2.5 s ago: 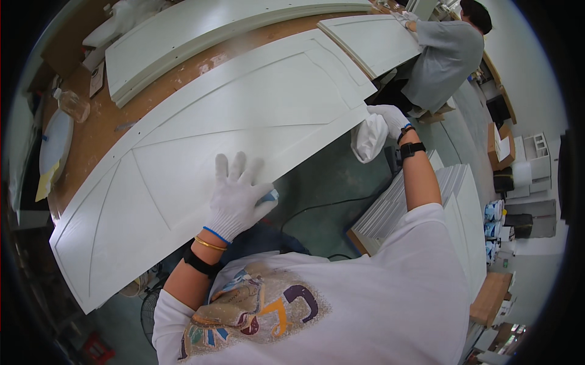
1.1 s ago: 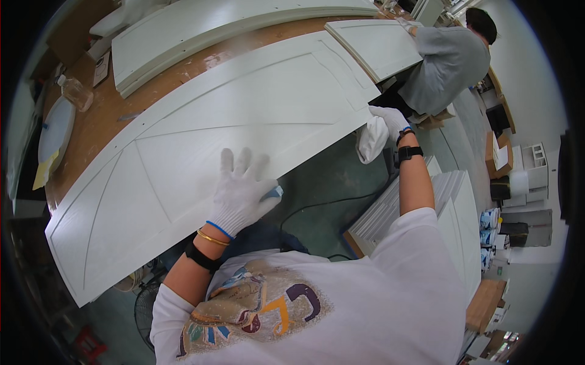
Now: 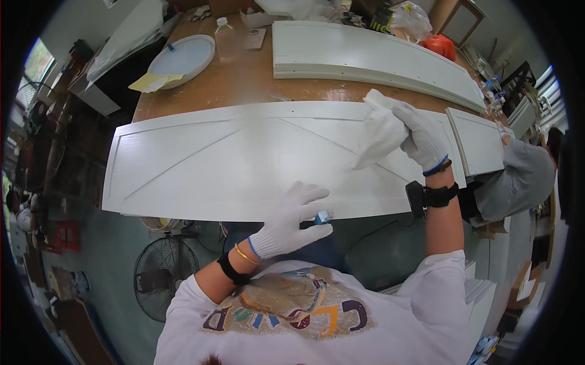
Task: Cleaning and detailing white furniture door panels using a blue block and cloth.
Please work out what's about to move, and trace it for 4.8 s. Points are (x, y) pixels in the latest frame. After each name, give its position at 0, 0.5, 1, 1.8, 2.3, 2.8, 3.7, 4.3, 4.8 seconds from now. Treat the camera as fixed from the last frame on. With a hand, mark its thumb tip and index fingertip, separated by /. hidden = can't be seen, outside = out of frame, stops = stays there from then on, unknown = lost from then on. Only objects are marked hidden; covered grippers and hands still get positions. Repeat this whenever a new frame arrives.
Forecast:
long white door panel: (279, 162) (231, 158) (231, 158) (231, 158) (231, 158) (231, 158) (231, 158) (231, 158) (252, 160)
white cloth: (381, 130) (240, 79) (253, 76) stops
small blue block: (322, 218) (191, 193) (178, 167) (194, 69) (176, 68) (180, 79) (200, 62) (195, 65) (195, 65)
yellow sheet with white putty: (154, 83) (154, 83) (154, 83) (154, 83) (154, 83) (154, 83) (173, 76) (177, 73) (177, 73)
left hand: (323, 230)/(327, 216) (202, 198)/(203, 180) (186, 179)/(172, 154) (215, 240)/(221, 239) (218, 238)/(225, 236) (220, 238)/(226, 238) (221, 239)/(227, 240) (215, 231)/(222, 229) (203, 218)/(215, 218)
right hand: (398, 110)/(392, 105) (236, 91)/(243, 78) (180, 158)/(179, 159) (198, 67)/(198, 65) (180, 70)/(180, 66) (187, 81)/(181, 77) (208, 59)/(202, 61) (213, 52)/(206, 53) (310, 222)/(307, 218)

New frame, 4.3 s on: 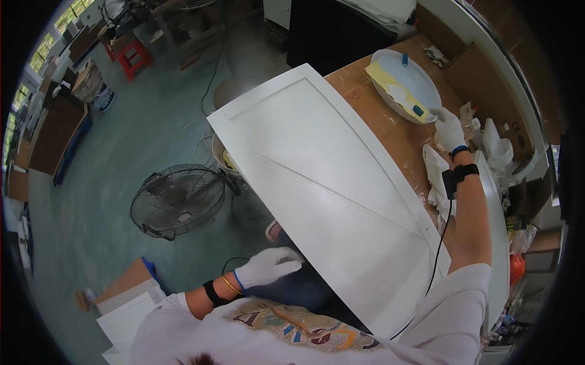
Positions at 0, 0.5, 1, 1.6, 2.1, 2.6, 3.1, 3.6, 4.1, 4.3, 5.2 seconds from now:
long white door panel: (384, 251) (390, 257) (376, 279) (384, 290) (399, 278) (406, 242) (405, 259) (393, 258) (398, 265) (405, 271) (396, 245)
left hand: (298, 264)/(299, 261) (304, 248)/(307, 252) (281, 263)/(286, 264) (185, 116)/(195, 102) (177, 54)/(182, 71) (155, 44)/(164, 45) (194, 34)/(208, 40) (251, 47)/(248, 55) (286, 50)/(278, 66) (259, 76)/(256, 91) (245, 184)/(245, 184)
right hand: (437, 122)/(431, 112) (377, 337)/(373, 329) (366, 334)/(361, 327) (395, 355)/(381, 352) (408, 348)/(407, 340) (428, 303)/(428, 300) (391, 341)/(386, 336) (388, 339)/(379, 335) (399, 334)/(385, 341) (419, 314)/(410, 322) (414, 108)/(419, 104)

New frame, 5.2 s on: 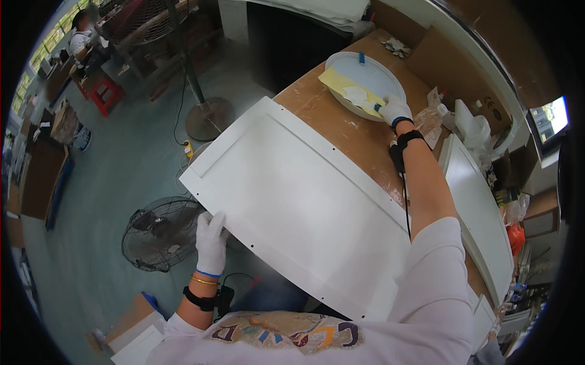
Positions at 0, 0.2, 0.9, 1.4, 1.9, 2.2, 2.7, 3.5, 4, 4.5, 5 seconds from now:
long white door panel: (375, 251) (377, 248) (346, 248) (344, 246) (346, 249) (349, 251) (349, 255) stops
small blue block: (378, 108) (389, 97) (201, 157) (177, 166) (181, 160) (181, 160) (197, 172) (200, 173) (199, 176) (199, 172) (200, 171)
left hand: (218, 213)/(219, 212) (223, 211)/(221, 207) (213, 196)/(203, 191) (218, 190)/(210, 183) (219, 189)/(213, 181) (222, 189)/(211, 179) (217, 188)/(205, 175) stops
right hand: (380, 106)/(385, 100) (386, 99)/(392, 95) (208, 155)/(203, 145) (183, 167)/(182, 164) (186, 165)/(183, 159) (190, 162)/(184, 155) (211, 172)/(200, 167) (211, 174)/(205, 169) stops

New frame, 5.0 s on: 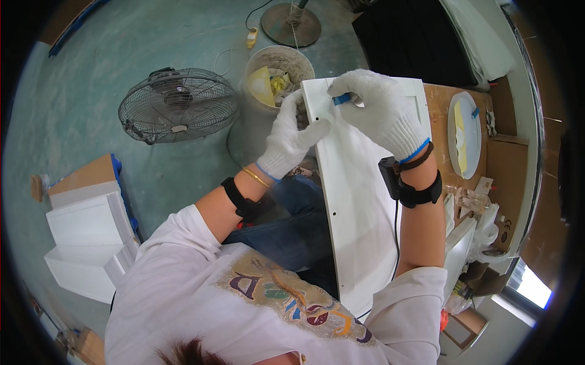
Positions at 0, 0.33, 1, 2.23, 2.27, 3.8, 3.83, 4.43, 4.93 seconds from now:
long white door panel: (379, 263) (379, 262) hidden (380, 262) (380, 263) (403, 275) (403, 275) (401, 271) (396, 258)
small blue block: (342, 99) (341, 102) (338, 99) (344, 100) (343, 101) (467, 145) (467, 145) (467, 136) (466, 112)
right hand: (342, 105)/(341, 94) (342, 105)/(338, 96) (344, 101)/(336, 91) (347, 107)/(345, 91) (345, 108)/(343, 92) (470, 146)/(474, 143) (468, 146)/(473, 143) (464, 137)/(468, 136) (469, 120)/(472, 116)

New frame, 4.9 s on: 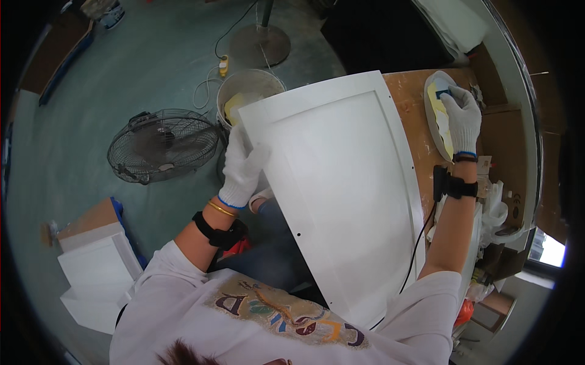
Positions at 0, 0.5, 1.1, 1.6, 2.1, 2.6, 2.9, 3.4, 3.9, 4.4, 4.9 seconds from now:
long white door panel: (384, 269) (379, 268) (381, 269) (381, 270) (380, 270) (380, 270) (380, 272) (372, 277) (375, 268) (383, 268) (382, 281)
small blue block: (442, 93) (285, 119) (282, 119) (283, 118) (282, 121) (285, 116) (291, 119) (365, 190) (422, 277) (417, 321) (387, 344)
left hand: (268, 145)/(254, 118) (277, 144)/(263, 117) (280, 145)/(265, 119) (279, 146)/(264, 119) (278, 144)/(264, 118) (279, 146)/(265, 118) (280, 147)/(263, 116) (283, 131)/(262, 76) (262, 111)/(276, 112) (213, 106)/(218, 110) (293, 247)/(287, 251)
right hand: (447, 100)/(451, 95) (292, 126)/(287, 108) (287, 128)/(284, 111) (289, 127)/(283, 110) (288, 130)/(282, 115) (290, 129)/(285, 111) (296, 130)/(291, 111) (366, 206)/(378, 182) (416, 286)/(433, 274) (415, 327)/(427, 316) (385, 349)/(396, 341)

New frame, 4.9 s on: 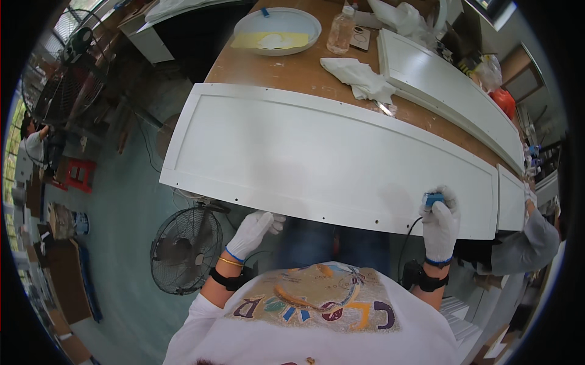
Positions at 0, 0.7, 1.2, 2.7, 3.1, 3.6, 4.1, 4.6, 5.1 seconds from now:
long white door panel: (352, 164) (392, 173) (392, 163) (392, 183) (393, 185) stops
small blue block: (434, 200) (446, 230) (445, 236) (483, 238) (483, 238) (482, 238) (481, 237) (479, 237) (484, 238)
left hand: (268, 212)/(280, 220) (270, 193)/(280, 212) (228, 187)/(237, 205) (251, 187)/(256, 210) (251, 188)/(259, 210) stops
right hand: (437, 206)/(441, 189) (448, 234)/(453, 222) (447, 241)/(453, 229) (483, 240)/(485, 234) (482, 240)/(485, 233) (482, 240)/(485, 233) (481, 240)/(484, 233) (480, 240)/(482, 233) (485, 240)/(488, 235)

